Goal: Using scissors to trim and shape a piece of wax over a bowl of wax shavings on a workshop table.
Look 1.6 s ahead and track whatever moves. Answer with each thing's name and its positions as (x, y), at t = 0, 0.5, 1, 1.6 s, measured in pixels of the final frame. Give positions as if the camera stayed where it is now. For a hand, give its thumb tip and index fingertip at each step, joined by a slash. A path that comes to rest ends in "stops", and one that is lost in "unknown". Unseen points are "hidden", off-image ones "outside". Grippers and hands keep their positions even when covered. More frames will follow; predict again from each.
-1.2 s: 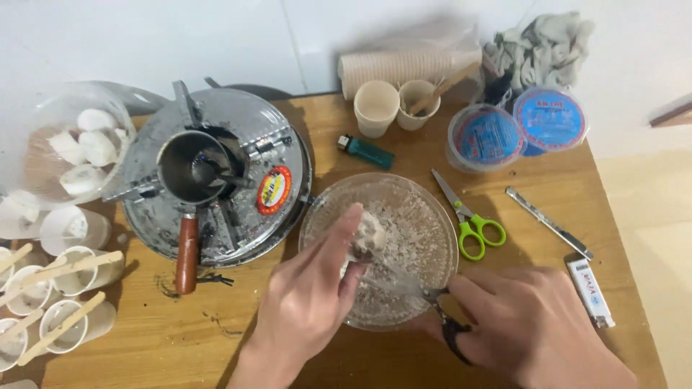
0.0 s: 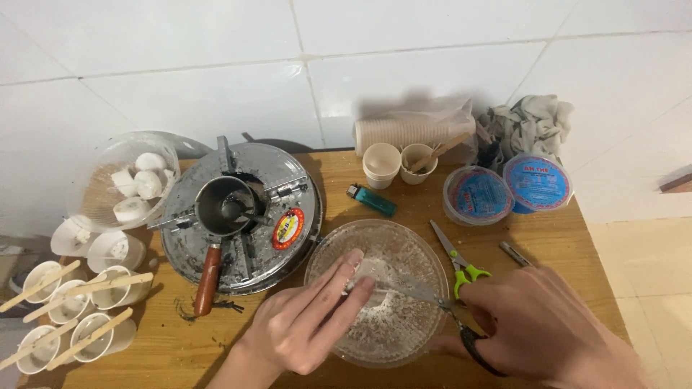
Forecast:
round piece of whitish wax: (365, 277) (371, 282) (384, 250) (376, 258)
left hand: (366, 289)/(369, 277) (345, 293)/(363, 283) (406, 309)/(381, 232) (395, 290)/(385, 245)
right hand: (434, 342)/(493, 328) (425, 352)/(496, 332) (420, 332)/(490, 324) (413, 330)/(477, 323)

